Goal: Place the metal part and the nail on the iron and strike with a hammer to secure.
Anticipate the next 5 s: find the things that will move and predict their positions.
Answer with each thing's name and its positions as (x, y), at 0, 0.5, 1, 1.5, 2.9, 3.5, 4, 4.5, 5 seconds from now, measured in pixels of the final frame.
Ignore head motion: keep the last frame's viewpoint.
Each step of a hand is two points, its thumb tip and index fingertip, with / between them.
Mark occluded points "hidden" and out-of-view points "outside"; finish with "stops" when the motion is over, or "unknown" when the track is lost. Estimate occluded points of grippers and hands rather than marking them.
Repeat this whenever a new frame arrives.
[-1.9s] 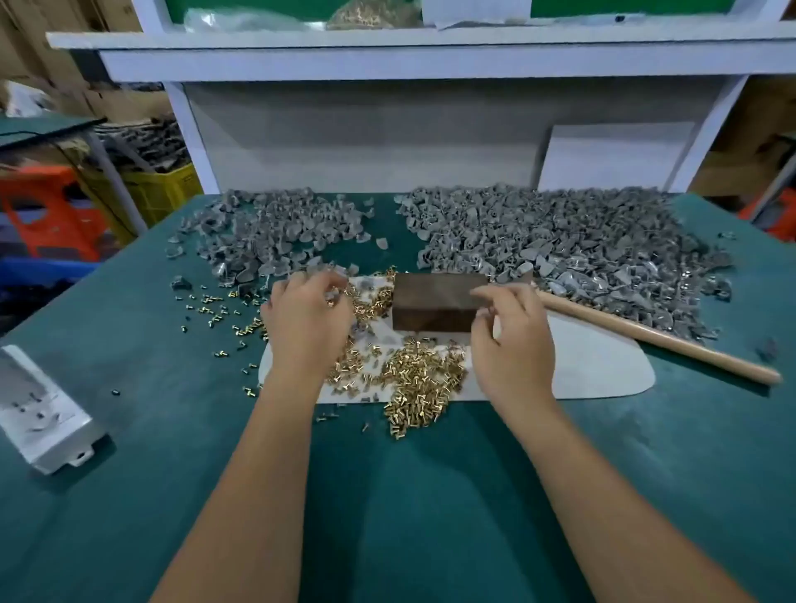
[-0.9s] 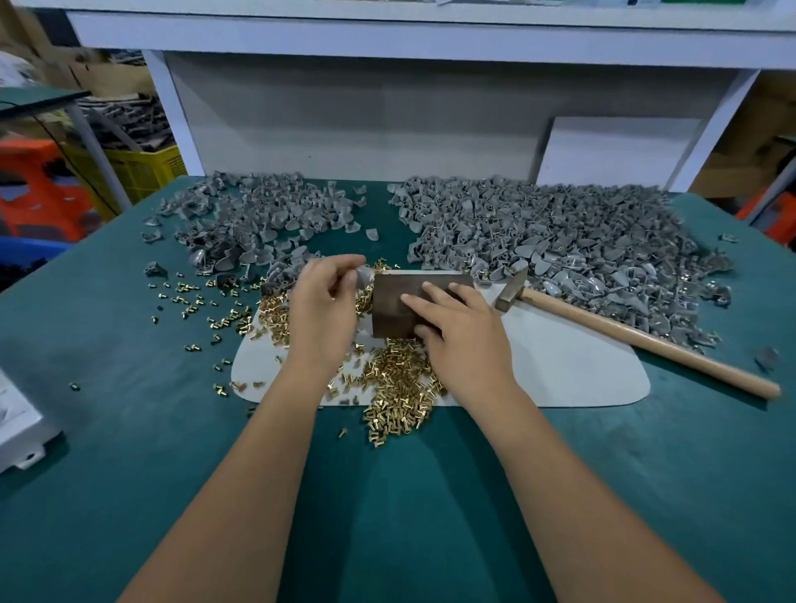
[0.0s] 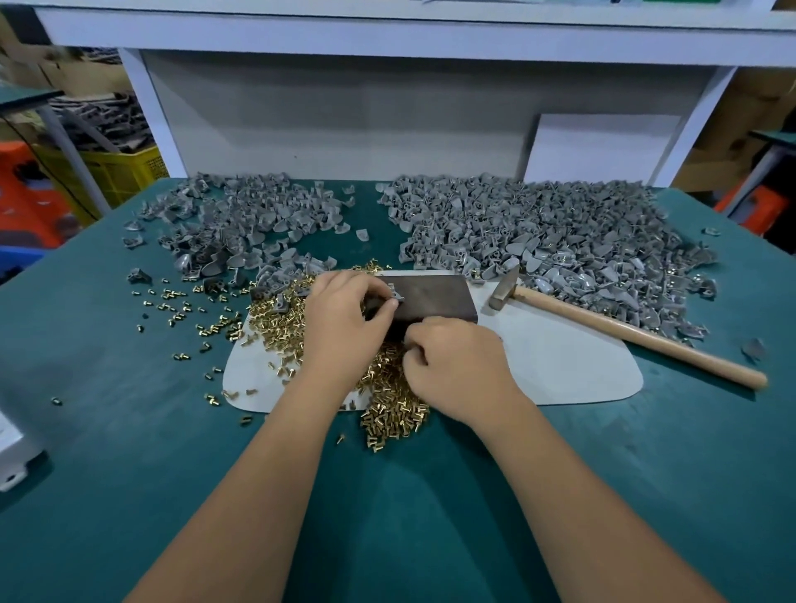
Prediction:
small brass nail: hidden hidden (400, 335) (435, 278) (408, 291) hidden hidden hidden hidden
left hand: (391, 297)/(387, 294) (382, 297)/(395, 279) (386, 295)/(392, 289) (397, 285)/(402, 284) (405, 291)/(408, 284) (405, 290)/(408, 287) stops
right hand: (409, 344)/(412, 354) (385, 354)/(387, 355) (401, 340)/(396, 335) (441, 282)/(432, 274) (411, 285)/(408, 288) (413, 289)/(409, 292) stops

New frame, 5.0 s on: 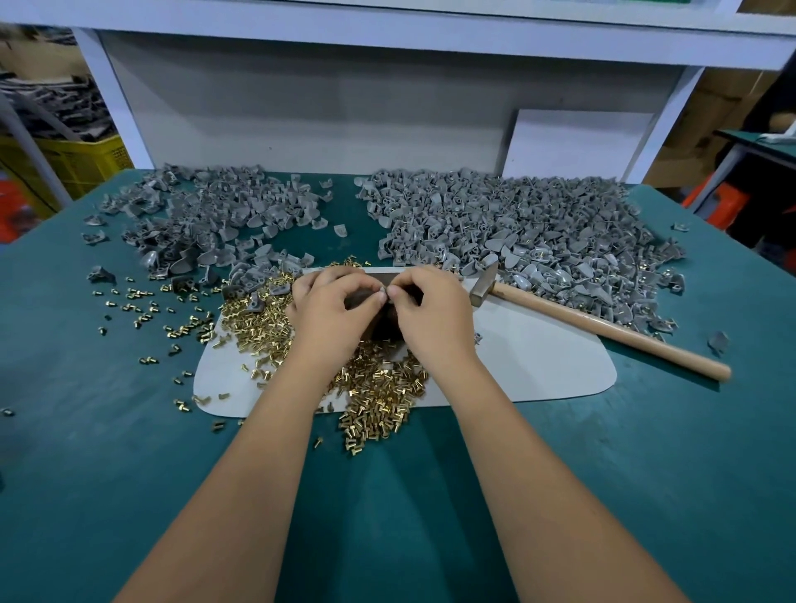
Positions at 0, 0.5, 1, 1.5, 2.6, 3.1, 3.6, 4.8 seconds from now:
wooden-handled hammer: (597, 326) (597, 326) (597, 326) (597, 326) (597, 326) (597, 326) (597, 326) (576, 336)
right hand: (393, 284)/(388, 293) (392, 288)/(387, 285) (394, 284)/(387, 288) (391, 284)/(386, 289) (396, 285)/(387, 290) (395, 285)/(391, 293) (399, 290)/(389, 274) (529, 292)/(550, 293)

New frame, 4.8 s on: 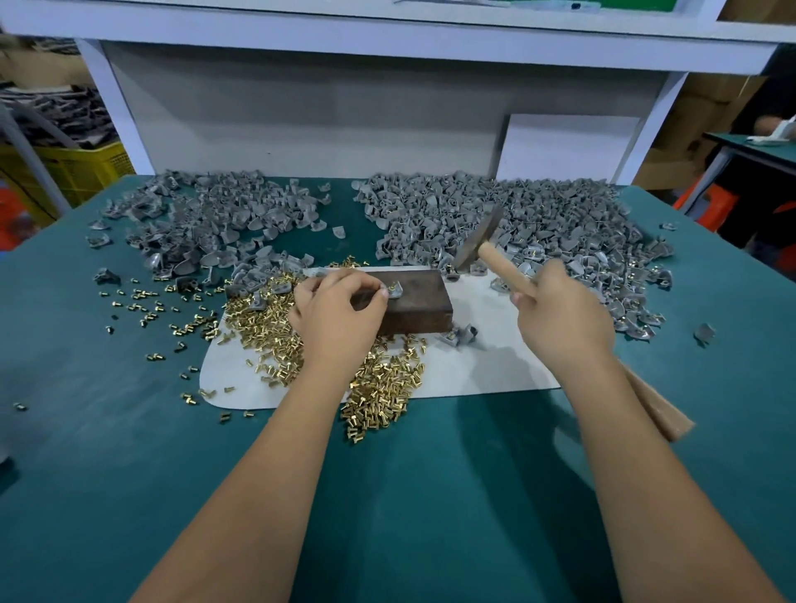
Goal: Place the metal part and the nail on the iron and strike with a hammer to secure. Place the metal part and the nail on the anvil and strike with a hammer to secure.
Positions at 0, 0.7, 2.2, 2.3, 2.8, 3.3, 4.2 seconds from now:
wooden-handled hammer: (566, 327) (524, 320) (514, 338) (534, 334) (546, 364) stops
left hand: (385, 286)/(385, 289) (384, 285)/(384, 288) (381, 282)/(384, 287) (378, 280)/(383, 288) (380, 282)/(384, 292) (393, 283)/(398, 276) (326, 306)/(331, 294)
right hand: (521, 288)/(541, 288) (467, 281)/(452, 229) (475, 303)/(470, 249) (497, 294)/(498, 245) (502, 319)/(509, 309) (400, 284)/(398, 278) (337, 345)/(344, 336)

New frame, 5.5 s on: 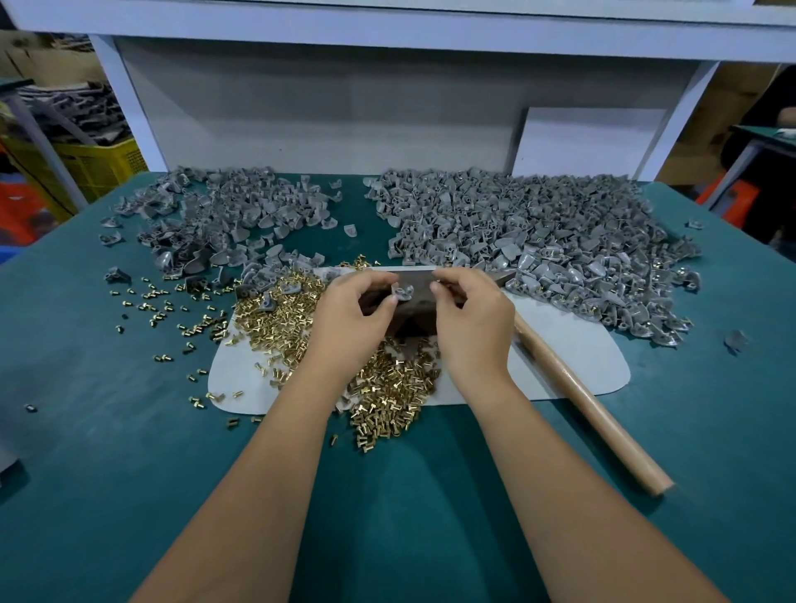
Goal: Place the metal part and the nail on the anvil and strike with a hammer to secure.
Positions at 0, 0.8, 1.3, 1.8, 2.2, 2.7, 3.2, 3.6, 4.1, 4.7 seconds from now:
small brass nail: (434, 282) (422, 285) (420, 284) (413, 294) hidden hidden hidden hidden hidden hidden
left hand: (392, 295)/(397, 276) (373, 295)/(389, 252) (393, 288)/(396, 276) (405, 296)/(407, 294) (400, 293)/(399, 289) (393, 287)/(394, 285) (396, 284)/(399, 282) (398, 286)/(401, 284) stops
right hand: (438, 283)/(431, 269) (426, 286)/(420, 280) (423, 284)/(417, 284) (419, 290)/(417, 295) (416, 285)/(417, 291) (406, 278)/(404, 285) stops

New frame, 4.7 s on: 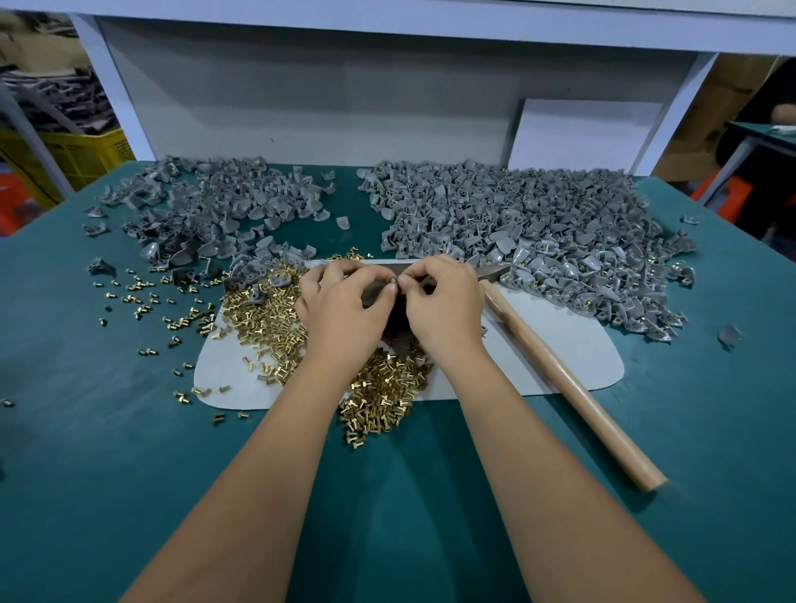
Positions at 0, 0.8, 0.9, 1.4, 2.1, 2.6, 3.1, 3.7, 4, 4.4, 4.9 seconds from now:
wooden-handled hammer: (556, 369) (556, 369) (556, 369) (556, 369) (557, 369) (557, 328) (553, 326) (531, 355) (530, 367) (528, 359) (528, 370)
right hand: (403, 274)/(398, 282) (403, 275)/(396, 276) (404, 276)/(396, 278) (405, 278)/(400, 281) (515, 325)/(533, 321) (499, 287)/(488, 233) (482, 282)/(460, 224) (474, 342)/(455, 269) (469, 355)/(452, 280) (472, 352)/(454, 274) (474, 339)/(458, 261)

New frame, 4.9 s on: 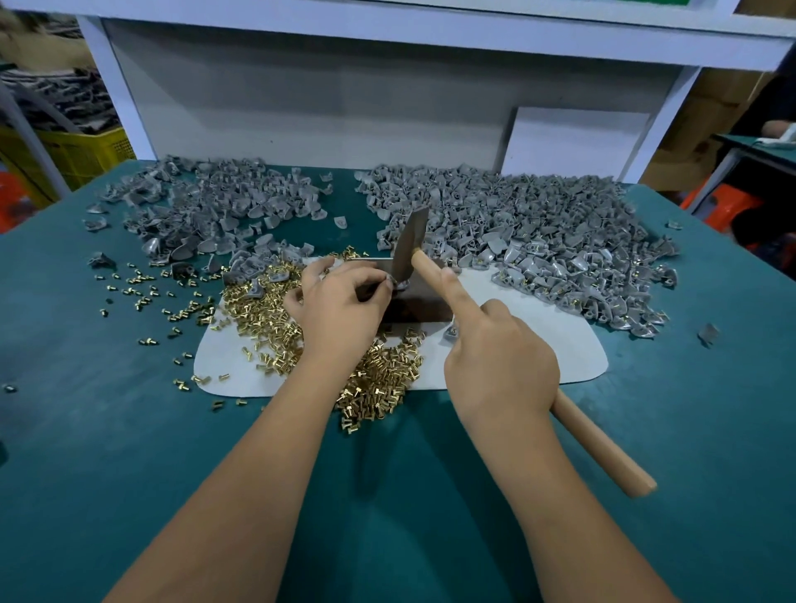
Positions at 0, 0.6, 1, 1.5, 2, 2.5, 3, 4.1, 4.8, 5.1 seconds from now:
wooden-handled hammer: (515, 358) (558, 358) (553, 376) (548, 375) (548, 375) (548, 375) (548, 375) (533, 320) (530, 343) (522, 327)
small gray metal part: (399, 283) (395, 284) (396, 282) (386, 274) (390, 276) (391, 279) (400, 281) stops
right hand: (466, 332)/(452, 257) (521, 320)/(524, 271) (497, 312)/(504, 298) (389, 263)/(393, 274) (397, 266)/(402, 265) (402, 267)/(402, 269) (437, 265)/(433, 266) (458, 270)/(429, 202) (461, 293)/(424, 222) (459, 286)/(425, 212)

